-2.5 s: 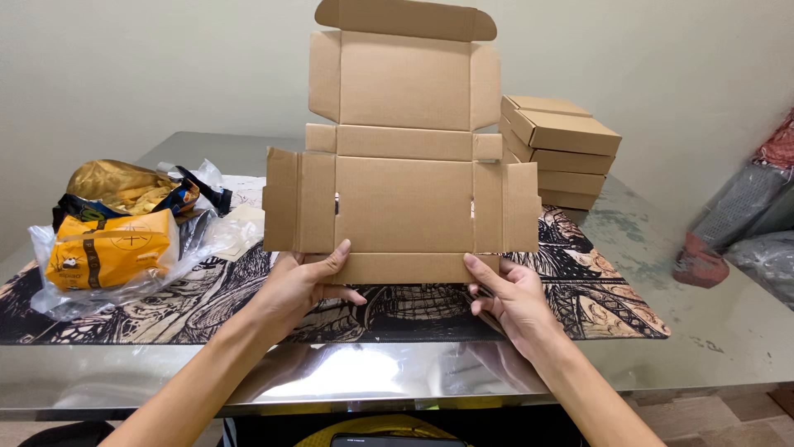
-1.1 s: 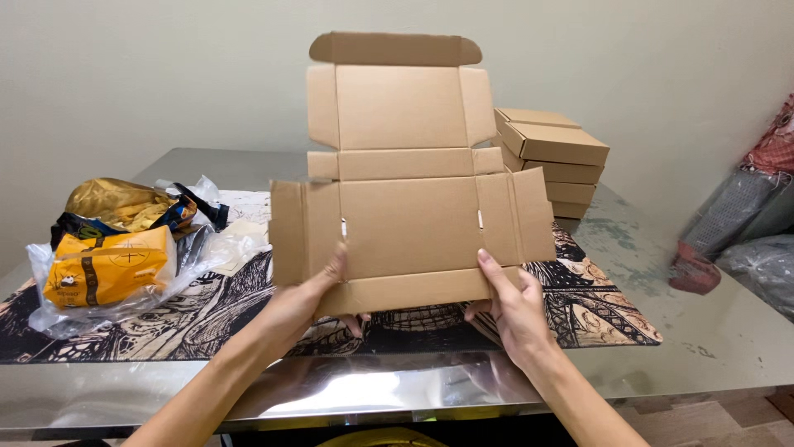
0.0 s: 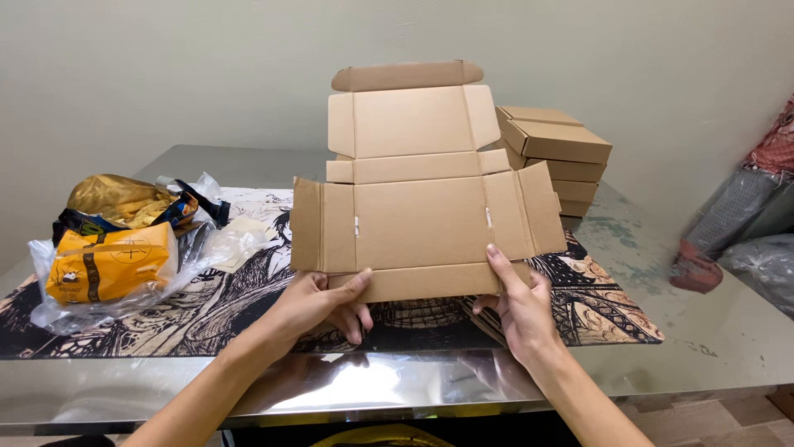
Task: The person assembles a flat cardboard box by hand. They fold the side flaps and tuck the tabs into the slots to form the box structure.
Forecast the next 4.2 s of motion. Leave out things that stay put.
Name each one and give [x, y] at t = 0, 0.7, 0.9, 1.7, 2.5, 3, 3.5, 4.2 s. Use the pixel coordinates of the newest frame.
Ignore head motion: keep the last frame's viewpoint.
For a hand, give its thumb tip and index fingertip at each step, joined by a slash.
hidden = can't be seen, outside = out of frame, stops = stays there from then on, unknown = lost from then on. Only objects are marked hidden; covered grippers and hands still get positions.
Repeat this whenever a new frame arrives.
flat brown cardboard box blank: [418, 181] [415, 171] [414, 176] [410, 172] [412, 188] [417, 197] [422, 191] [446, 197]
left hand: [372, 273]/[369, 298] [364, 264]/[368, 282] [383, 301]/[375, 313] [358, 255]/[356, 267] [351, 254]/[354, 243] [343, 245]/[366, 250] [350, 250]/[355, 237] [323, 223]/[361, 265]
right hand: [488, 248]/[490, 260] [484, 249]/[484, 264] [487, 248]/[489, 262] [474, 256]/[477, 281] [476, 258]/[483, 265] [459, 268]/[460, 282] [469, 262]/[473, 277] [489, 260]/[494, 266]

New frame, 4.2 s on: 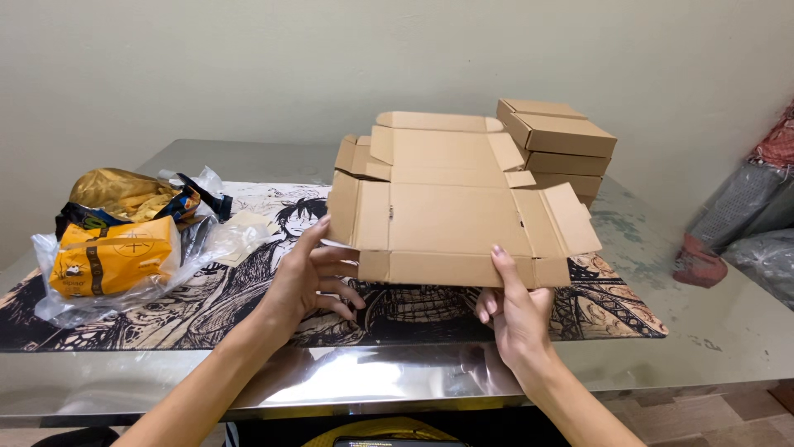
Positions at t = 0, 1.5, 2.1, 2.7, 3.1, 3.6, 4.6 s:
flat brown cardboard box blank: [449, 190] [383, 230] [372, 215] [372, 214] [367, 206] [355, 198] [340, 196]
left hand: [325, 216]/[363, 258] [313, 239]/[326, 237] [349, 261]/[348, 251] [361, 252]/[354, 260] [373, 246]/[362, 255] [357, 244]/[351, 250] [397, 258]/[347, 263]
right hand: [492, 253]/[497, 260] [471, 260]/[471, 276] [457, 267]/[459, 282] [449, 265]/[449, 276] [438, 275]/[442, 291] [431, 286]/[438, 301] [471, 252]/[464, 259]

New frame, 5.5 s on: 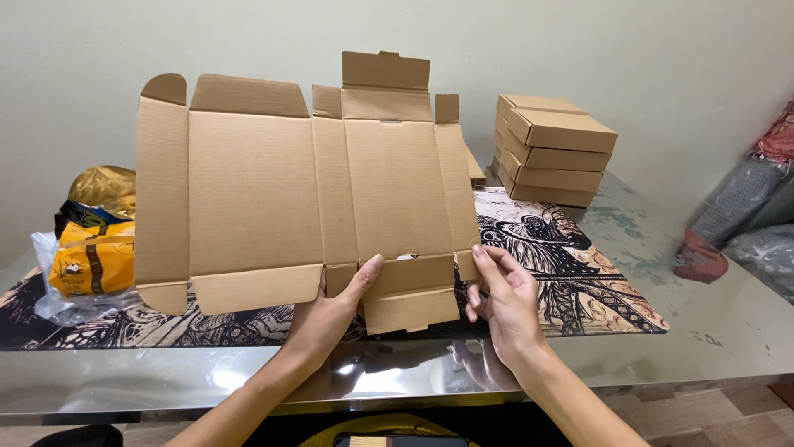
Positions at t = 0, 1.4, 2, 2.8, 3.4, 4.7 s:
flat brown cardboard box blank: [328, 192] [342, 198] [339, 201] [314, 191] [320, 197] [388, 182]
left hand: [381, 259]/[342, 253] [381, 279]/[355, 271] [406, 274]/[366, 256] [404, 254]/[349, 247] [400, 250]/[350, 251] [353, 255]/[344, 253]
right hand: [474, 250]/[469, 252] [437, 270]/[441, 274] [436, 270]/[439, 274] [443, 271]/[441, 273] [431, 276]/[427, 278] [482, 245]/[486, 263]

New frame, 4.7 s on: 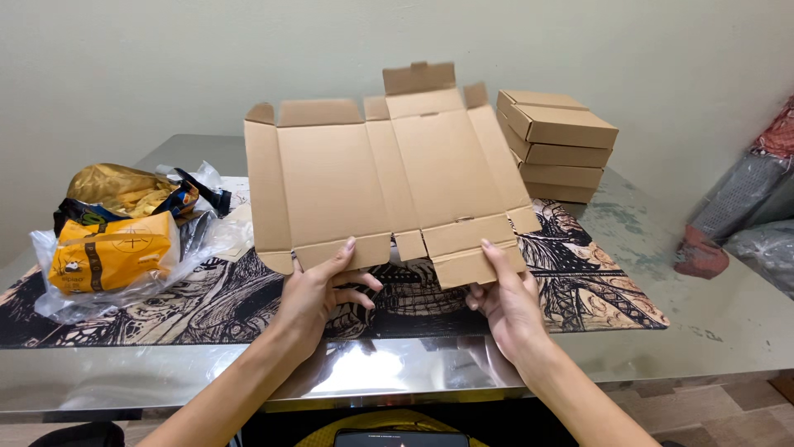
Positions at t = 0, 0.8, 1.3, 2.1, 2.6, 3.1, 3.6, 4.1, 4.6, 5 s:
flat brown cardboard box blank: [387, 178] [393, 175] [408, 190] [414, 178] [415, 176] [432, 186] [447, 195] [457, 205] [444, 193] [443, 189]
left hand: [352, 250]/[343, 249] [362, 252]/[352, 251] [344, 239]/[347, 237] [366, 254]/[379, 257] [380, 258]/[384, 256] [401, 282]/[414, 294] [401, 279]/[406, 279] [406, 296]/[397, 291] [391, 266]/[393, 274] [395, 269]/[395, 277]
right hand: [481, 241]/[485, 258] [467, 243]/[479, 256] [464, 247]/[477, 259] [479, 247]/[477, 267] [476, 246]/[468, 265] [479, 241]/[475, 254] [477, 242]/[476, 257] [485, 239]/[487, 261] [475, 244]/[470, 270] [477, 243]/[476, 263]

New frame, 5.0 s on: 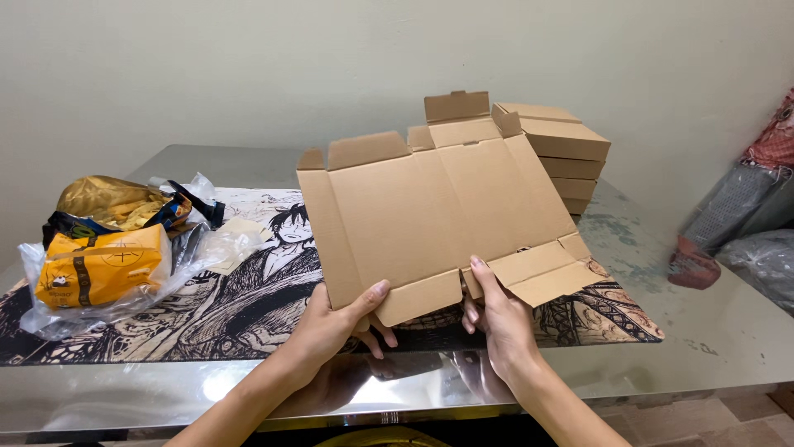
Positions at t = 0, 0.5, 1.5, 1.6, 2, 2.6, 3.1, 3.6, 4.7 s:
flat brown cardboard box blank: [438, 206] [433, 216] [419, 220] [409, 228] [413, 222] [401, 206] [391, 194] [405, 178] [390, 177]
left hand: [390, 287]/[390, 294] [402, 308]/[419, 323] [410, 336]/[407, 335] [416, 339]/[407, 361] [410, 307]/[398, 356] [388, 287]/[382, 294] [386, 294]/[388, 300] [368, 271]/[368, 267] [373, 275]/[367, 282]
right hand: [472, 259]/[471, 279] [456, 270]/[470, 278] [454, 274]/[455, 283] [453, 275]/[447, 276] [442, 282]/[446, 289] [421, 297]/[422, 314] [444, 278]/[440, 290] [463, 264]/[455, 273] [474, 261]/[476, 277]

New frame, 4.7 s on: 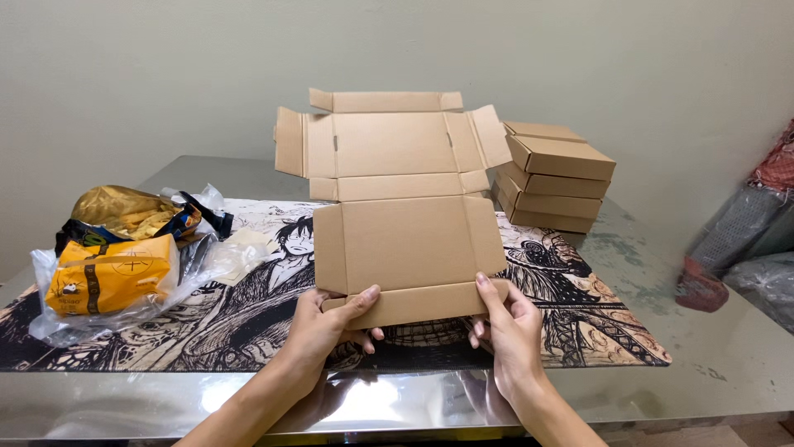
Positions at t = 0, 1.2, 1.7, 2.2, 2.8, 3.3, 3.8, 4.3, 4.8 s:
flat brown cardboard box blank: [398, 194] [395, 197] [401, 199] [412, 204] [430, 214] [434, 220] [425, 236] [416, 204] [420, 204]
left hand: [379, 291]/[373, 297] [369, 284]/[369, 293] [376, 289]/[373, 299] [388, 298]/[384, 303] [394, 310]/[399, 317] [404, 328]/[403, 319] [378, 288]/[389, 306] [375, 295]/[380, 306] [384, 307]/[387, 308]
right hand: [479, 279]/[481, 295] [475, 278]/[472, 297] [475, 279]/[483, 298] [461, 287]/[466, 290] [487, 279]/[496, 295] [497, 277]/[495, 309] [503, 277]/[502, 313] [472, 282]/[478, 294] [456, 293]/[461, 299]

